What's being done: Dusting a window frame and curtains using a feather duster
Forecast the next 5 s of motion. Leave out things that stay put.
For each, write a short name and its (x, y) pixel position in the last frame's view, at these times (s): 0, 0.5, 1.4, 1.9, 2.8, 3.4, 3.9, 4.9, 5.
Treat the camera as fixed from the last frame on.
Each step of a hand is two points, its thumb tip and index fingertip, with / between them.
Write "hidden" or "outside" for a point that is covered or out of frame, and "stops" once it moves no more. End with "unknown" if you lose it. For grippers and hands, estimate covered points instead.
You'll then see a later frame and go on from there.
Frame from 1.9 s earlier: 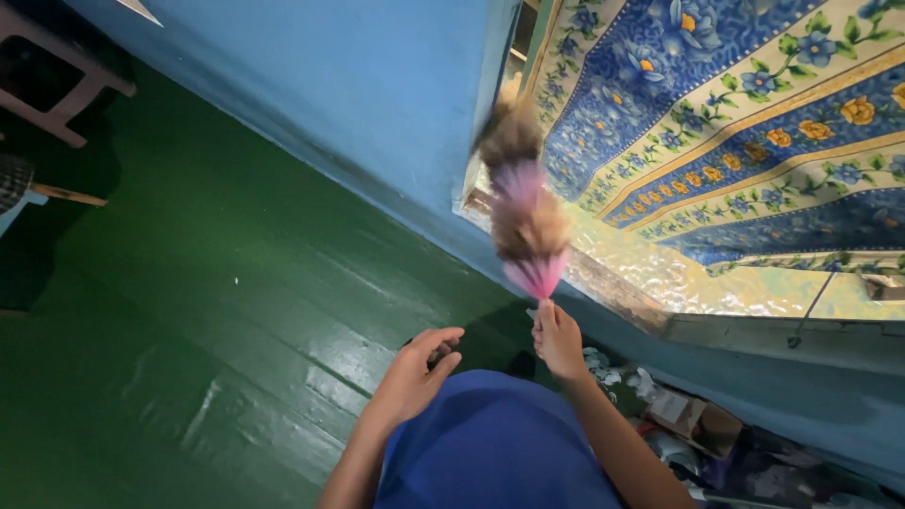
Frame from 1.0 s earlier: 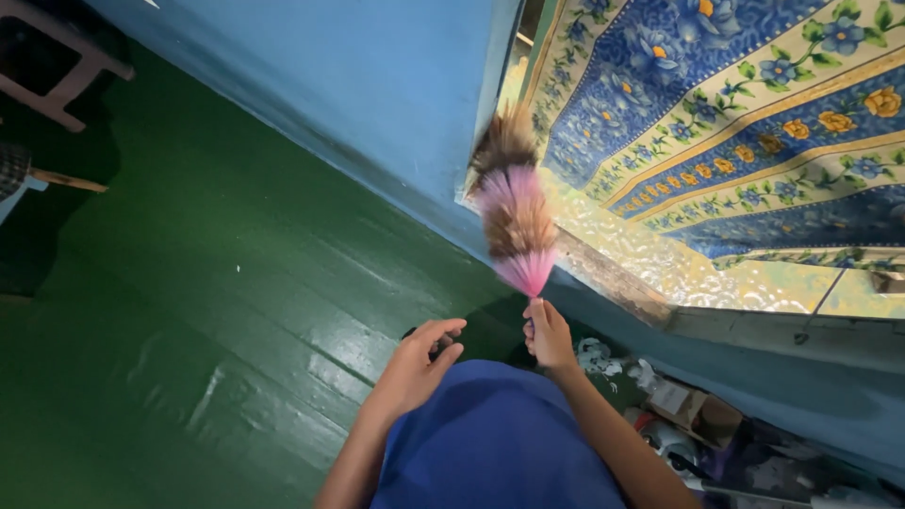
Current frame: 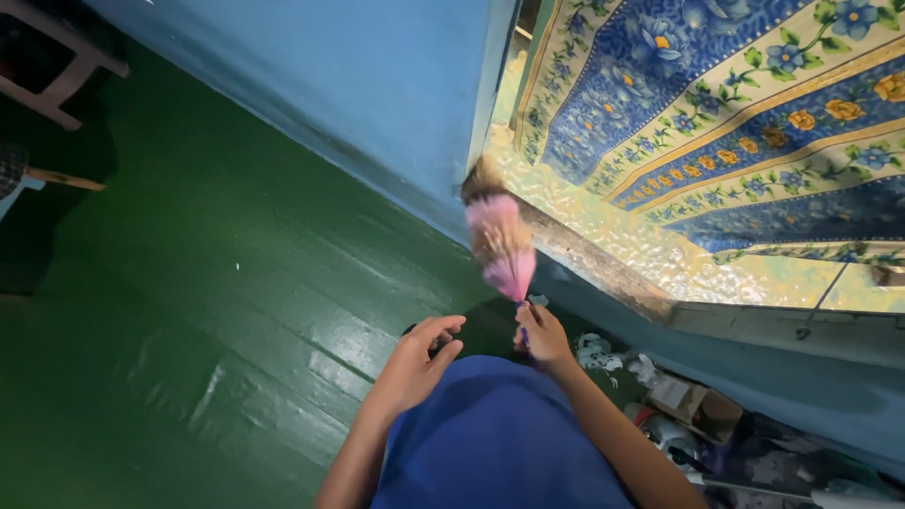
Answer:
pink and brown feather duster: (501, 240) (504, 242) (498, 246) (499, 249) (591, 276) (680, 315) (673, 285) (630, 250) (611, 242)
left hand: (459, 345)/(462, 325) (460, 345)/(463, 322) (458, 347)/(462, 324) (457, 349)/(459, 327) (463, 352)/(467, 328) (500, 344)/(509, 326) (493, 339)/(498, 318) (591, 379)/(589, 354) (599, 387)/(602, 362)
right hand: (516, 308)/(515, 322) (528, 303)/(519, 320) (523, 309)/(516, 326) (528, 310)/(519, 326) (586, 341)/(571, 354) (652, 351)/(629, 364) (653, 328)/(636, 338) (638, 320)/(632, 334) (647, 323)/(644, 338)

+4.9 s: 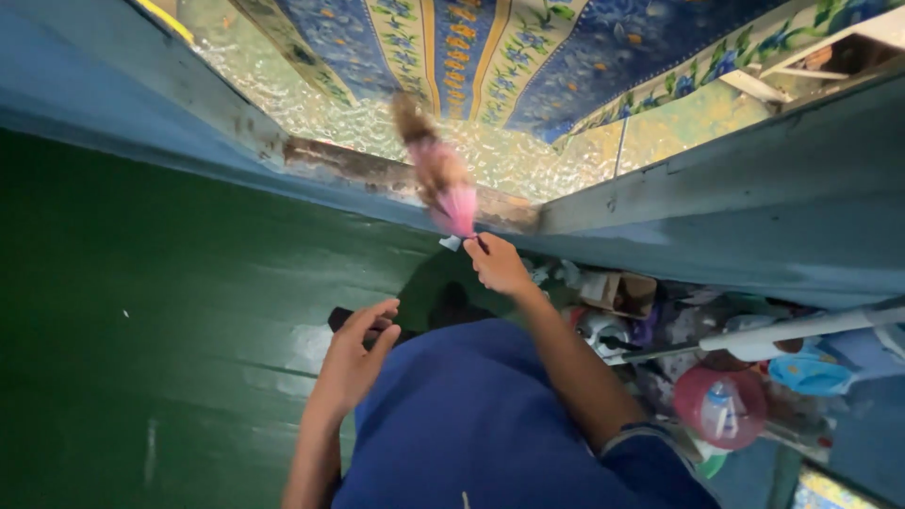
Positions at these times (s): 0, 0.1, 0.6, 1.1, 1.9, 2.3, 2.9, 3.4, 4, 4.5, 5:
pink and brown feather duster: (440, 173) (410, 171) (427, 169) (449, 195) (509, 193) (557, 217) (543, 233) (480, 222) (464, 228) (445, 213) (449, 218)
left hand: (399, 327)/(396, 300) (405, 333)/(409, 305) (373, 320)/(379, 298) (289, 212)/(308, 198) (320, 195)/(343, 191) (387, 224)/(400, 217) (486, 314)/(496, 292) (405, 240)/(421, 231) (311, 184)/(334, 182) (297, 181)/(321, 177) (286, 183)/(310, 176)
right hand: (469, 243)/(471, 259) (473, 244)/(477, 260) (465, 253)/(478, 273) (453, 267)/(453, 290) (466, 283)/(461, 300) (495, 305)/(488, 320) (537, 337)/(528, 332) (477, 311)/(476, 321) (411, 294)/(433, 295) (415, 287)/(406, 300) (417, 288)/(411, 299)

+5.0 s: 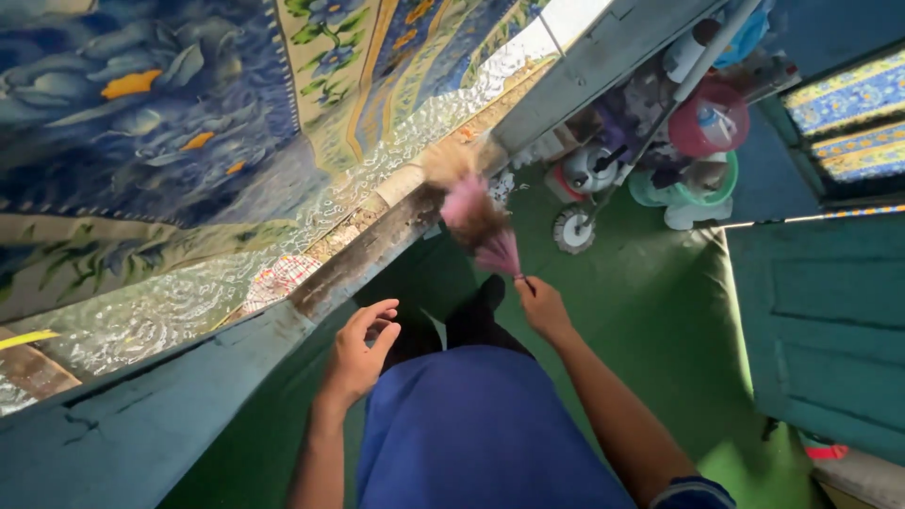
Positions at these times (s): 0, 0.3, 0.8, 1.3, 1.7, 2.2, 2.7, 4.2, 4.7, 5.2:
pink and brown feather duster: (474, 216) (468, 219) (493, 215) (473, 221) (496, 220) (463, 224) (477, 213) (485, 223) (472, 230) (490, 212)
left hand: (395, 327)/(397, 303) (397, 331)/(396, 308) (397, 337)/(397, 314) (396, 339)/(397, 317) (396, 342)/(396, 321) (390, 349)/(395, 327) (397, 354)/(397, 331) (568, 359)/(549, 340) (565, 371)/(542, 353) (561, 365)/(540, 348)
right hand: (516, 281)/(515, 292) (511, 288)/(511, 299) (513, 287)/(515, 304) (514, 290)/(513, 301) (519, 290)/(520, 304) (510, 288)/(514, 308) (509, 280)/(515, 293) (556, 247)/(560, 260) (534, 264)/(537, 270) (552, 259)/(549, 264)

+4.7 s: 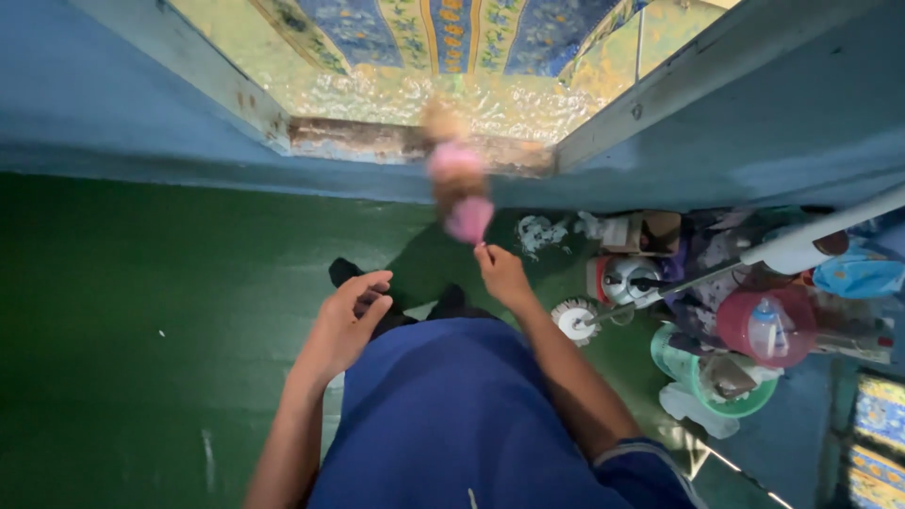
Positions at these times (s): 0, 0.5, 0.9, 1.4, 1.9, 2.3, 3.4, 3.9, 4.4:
pink and brown feather duster: (455, 175) (486, 180) (439, 201) (545, 170) (587, 125) (614, 100) (653, 93) (673, 22) outside
left hand: (386, 300)/(388, 275) (387, 290)/(389, 268) (396, 292)/(398, 269) (395, 296)/(397, 273) (394, 295)/(400, 274) (400, 294)/(408, 274) (406, 286)/(408, 267) (407, 283)/(411, 266) (398, 287)/(405, 265)
right hand: (478, 247)/(479, 261) (498, 261)/(496, 270) (487, 268)/(488, 279) (538, 241)/(520, 252) (554, 214)/(535, 221) (566, 220)/(547, 221) (587, 240)/(566, 252) (594, 203)/(572, 204) (591, 162)/(580, 147)

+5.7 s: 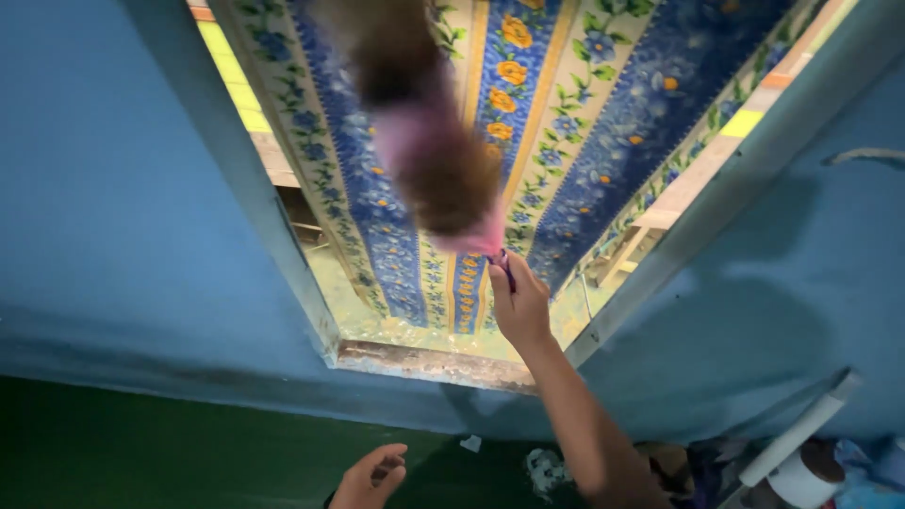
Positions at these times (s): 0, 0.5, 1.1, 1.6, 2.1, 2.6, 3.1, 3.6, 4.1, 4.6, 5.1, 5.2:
pink and brown feather duster: (424, 141) (310, 82) outside outside outside (508, 65) (492, 110) (395, 205) (398, 338) (454, 377) (487, 394) (480, 392)
right hand: (494, 267)/(496, 277) (417, 222)/(423, 240) outside outside (515, 133)/(523, 102) (533, 188)/(541, 169) (522, 226)/(527, 218) (482, 267)/(486, 253) (450, 398)/(453, 403) (484, 450)/(491, 448) (472, 469)/(468, 473) (469, 469)/(465, 476)

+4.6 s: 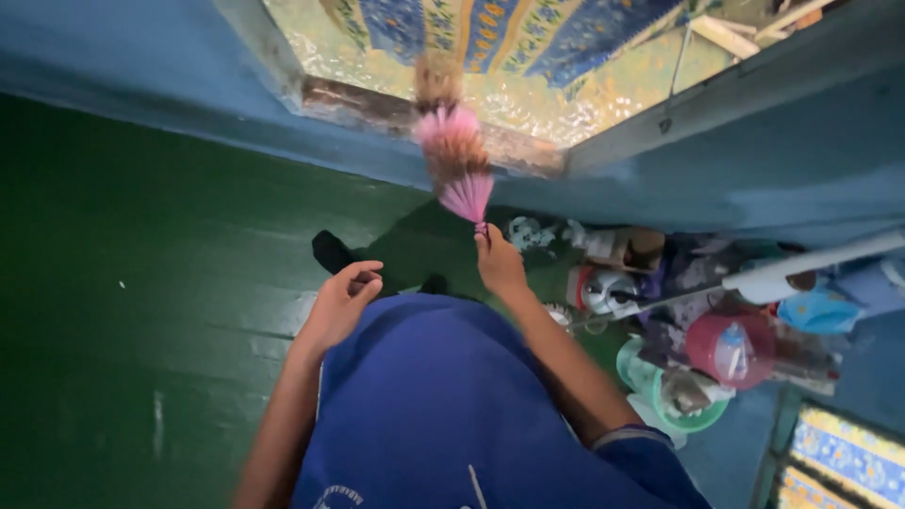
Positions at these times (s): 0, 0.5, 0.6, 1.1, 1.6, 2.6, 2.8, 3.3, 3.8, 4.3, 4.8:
pink and brown feather duster: (452, 146) (491, 171) (483, 169) (492, 179) (506, 181) (376, 173) (347, 171) (305, 151) (309, 139) (308, 132) (267, 104)
left hand: (377, 283)/(381, 266) (460, 267)/(454, 262) (464, 263)/(453, 261) (448, 261)/(441, 238) (460, 259)/(461, 229) (361, 281)/(352, 252) (347, 280)/(333, 251) (300, 268)/(280, 240) (303, 261)/(284, 233) (296, 258)/(277, 229) (278, 249)/(253, 219)
right hand: (478, 234)/(485, 229) (462, 251)/(457, 253) (459, 251)/(453, 255) (501, 273)/(489, 275) (509, 275)/(498, 275) (493, 270)/(482, 271) (486, 264)/(478, 266) (478, 258)/(475, 255) stops

